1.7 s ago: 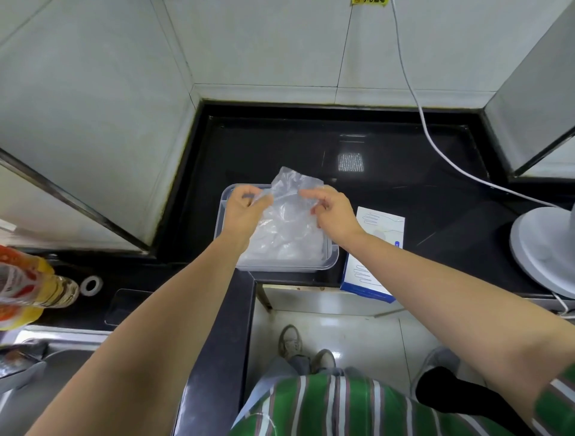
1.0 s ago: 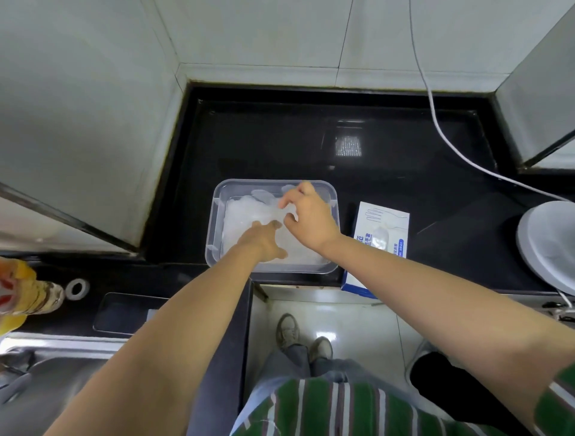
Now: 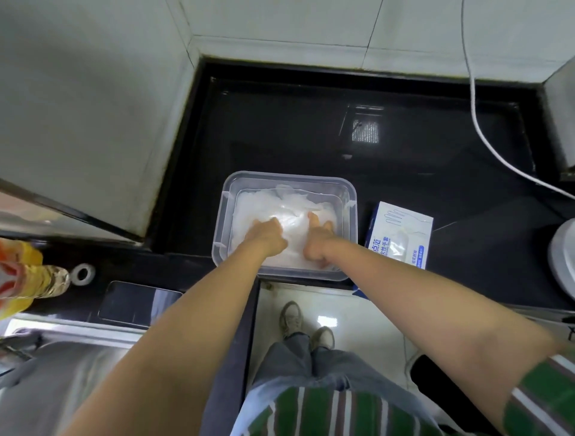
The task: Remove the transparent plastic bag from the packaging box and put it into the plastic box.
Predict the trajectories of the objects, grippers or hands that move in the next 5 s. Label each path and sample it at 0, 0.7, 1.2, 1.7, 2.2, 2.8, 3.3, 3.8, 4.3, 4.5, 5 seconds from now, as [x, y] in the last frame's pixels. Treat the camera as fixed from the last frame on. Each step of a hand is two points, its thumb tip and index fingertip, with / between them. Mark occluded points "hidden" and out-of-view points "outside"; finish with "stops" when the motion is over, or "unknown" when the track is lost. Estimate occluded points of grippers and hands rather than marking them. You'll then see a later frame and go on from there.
white and blue cardboard glove box: [397, 246] [397, 246] [390, 255] [391, 258] [391, 253] stops
transparent plastic glove: hidden hidden hidden hidden [407, 237] [418, 212] [344, 209] [313, 198] [283, 208] [286, 219] [286, 212]
left hand: [281, 239]/[275, 231] [355, 222]/[336, 228] [363, 232]/[343, 215] [397, 261]/[396, 240] [380, 273]/[381, 243] [434, 192]/[418, 205] [330, 182]/[320, 189] [282, 177]/[287, 190] [264, 202]/[266, 205] [265, 209]/[277, 207] [252, 184]/[274, 195]
right hand: [312, 251]/[311, 209] [385, 203]/[377, 207] [400, 256]/[397, 248] [399, 247]/[396, 250] [406, 232]/[411, 237] [415, 209]/[415, 202] [373, 206]/[368, 196] [354, 184]/[356, 185] [335, 185]/[347, 187] [304, 199]/[332, 178] [315, 202]/[315, 177]

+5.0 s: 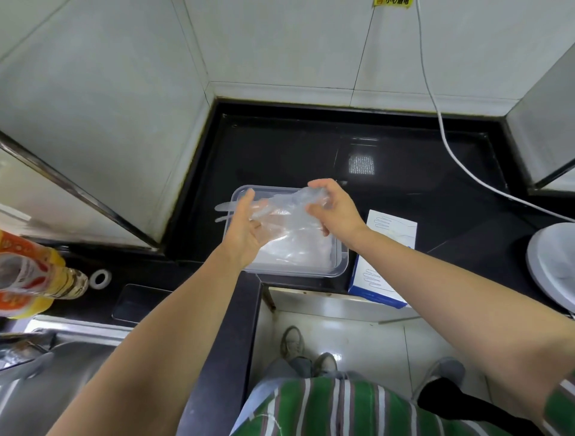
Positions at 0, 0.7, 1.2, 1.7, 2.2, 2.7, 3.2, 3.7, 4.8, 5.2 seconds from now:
transparent plastic glove: [286, 217] [292, 235] [284, 235] [280, 236] [286, 237] hidden hidden hidden hidden hidden
transparent plastic glove: hidden hidden hidden hidden hidden hidden hidden [394, 254] [379, 213] [342, 210]
left hand: [257, 192]/[276, 203] [278, 237]/[292, 218] [276, 253]/[276, 228] [303, 209]/[307, 214] [282, 260]/[267, 228] [306, 220]/[304, 219] [385, 255]/[386, 246] [377, 281]/[370, 256] [371, 205]/[370, 209] [324, 197]/[326, 204]
right hand: [310, 207]/[310, 187] [307, 238]/[303, 224] [297, 210]/[292, 207] [306, 260]/[303, 245] [306, 263]/[298, 225] [338, 195]/[332, 201] [392, 258]/[391, 256] [401, 234]/[396, 237] [389, 228]/[389, 217] [361, 206]/[364, 209]

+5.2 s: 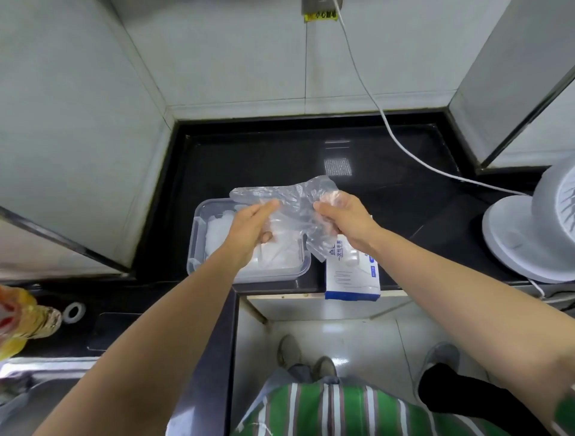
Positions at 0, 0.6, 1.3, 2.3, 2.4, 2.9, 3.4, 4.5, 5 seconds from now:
transparent plastic glove: [297, 211] [258, 232] [260, 241] hidden hidden hidden hidden hidden hidden
transparent plastic glove: hidden hidden hidden hidden hidden [348, 242] [362, 221] [303, 217] [268, 224]
left hand: [277, 200]/[280, 207] [223, 214]/[225, 215] [248, 231]/[254, 216] [261, 219]/[261, 223] [281, 211]/[280, 215] [342, 265]/[338, 249] [346, 263]/[339, 250] [289, 203]/[294, 207] [266, 216]/[272, 219]
right hand: [314, 205]/[318, 207] [301, 199]/[302, 196] [274, 264]/[262, 251] [293, 200]/[288, 206] [322, 205]/[319, 213] [354, 258]/[353, 263] [376, 202]/[377, 206] [320, 207]/[324, 216] [279, 206]/[283, 201]

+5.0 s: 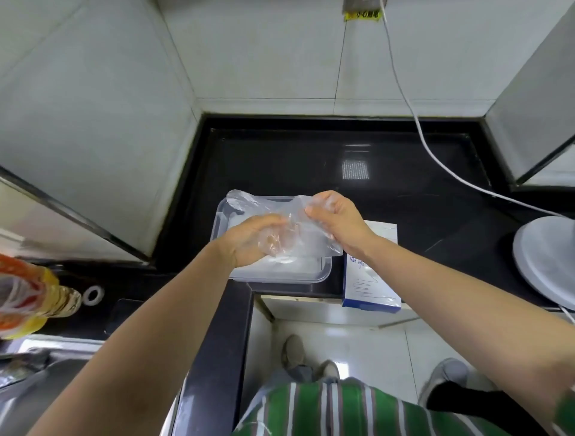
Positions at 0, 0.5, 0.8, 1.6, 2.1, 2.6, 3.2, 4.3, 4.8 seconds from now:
transparent plastic glove: [293, 227] [272, 231] [283, 238] [273, 240] [276, 245] hidden hidden hidden hidden
transparent plastic glove: hidden hidden hidden hidden hidden hidden [369, 255] [365, 240] [332, 232]
left hand: [292, 218]/[297, 222] [256, 221]/[254, 226] [255, 228]/[255, 228] [283, 245]/[280, 246] [271, 267]/[261, 245] [302, 214]/[300, 229] [366, 279]/[359, 261] [348, 216]/[348, 218] [316, 204]/[326, 207]
right hand: [305, 209]/[310, 204] [291, 216]/[290, 209] [306, 203]/[301, 187] [301, 274]/[287, 245] [295, 277]/[285, 238] [344, 211]/[339, 217] [380, 265]/[375, 269] [371, 229]/[378, 231] [345, 210]/[332, 217]

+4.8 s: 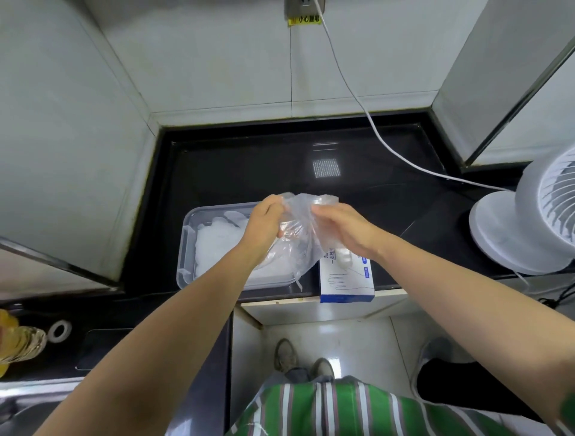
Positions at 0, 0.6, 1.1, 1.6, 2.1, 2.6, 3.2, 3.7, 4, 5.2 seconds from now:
transparent plastic glove: [299, 232] [249, 230] [250, 243] [248, 246] [249, 250] [249, 249] hidden hidden hidden hidden
transparent plastic glove: hidden hidden hidden hidden hidden hidden hidden [339, 245] [344, 237] [295, 207]
left hand: [281, 206]/[290, 208] [219, 215]/[227, 218] [218, 235]/[215, 227] [229, 239]/[222, 220] [239, 273]/[232, 244] [243, 269]/[234, 246] [314, 223]/[315, 224] [335, 256]/[330, 239] [333, 262]/[327, 239] [275, 196]/[284, 196]
right hand: [308, 209]/[298, 217] [271, 213]/[273, 204] [275, 206]/[268, 198] [270, 268]/[255, 251] [273, 275]/[260, 243] [269, 276]/[260, 239] [341, 240]/[339, 246] [351, 251]/[345, 255] [352, 217]/[348, 218] [315, 178]/[295, 193]

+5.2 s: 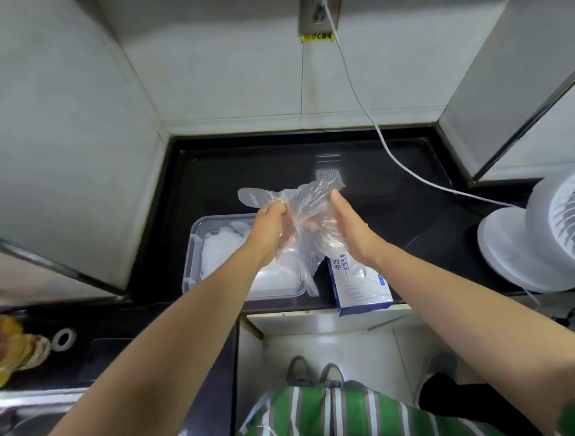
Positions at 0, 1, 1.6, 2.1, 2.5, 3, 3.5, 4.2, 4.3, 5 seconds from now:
transparent plastic glove: [305, 220] [255, 254] [247, 258] [256, 261] [255, 262] hidden hidden hidden hidden hidden
transparent plastic glove: hidden hidden hidden hidden hidden hidden [352, 255] [356, 263] [357, 263] [361, 262]
left hand: [286, 209]/[295, 209] [236, 242]/[231, 228] [264, 251]/[262, 248] [247, 291]/[248, 249] [253, 295]/[245, 249] [240, 249]/[240, 252] [343, 253]/[344, 243] [352, 284]/[341, 253] stops
right hand: [327, 192]/[306, 206] [265, 259]/[259, 255] [281, 285]/[276, 284] [269, 273]/[261, 250] [285, 287]/[264, 248] [263, 239]/[262, 237] [357, 259]/[355, 260] [356, 259]/[364, 267] [356, 254]/[360, 258] [363, 266]/[370, 270]

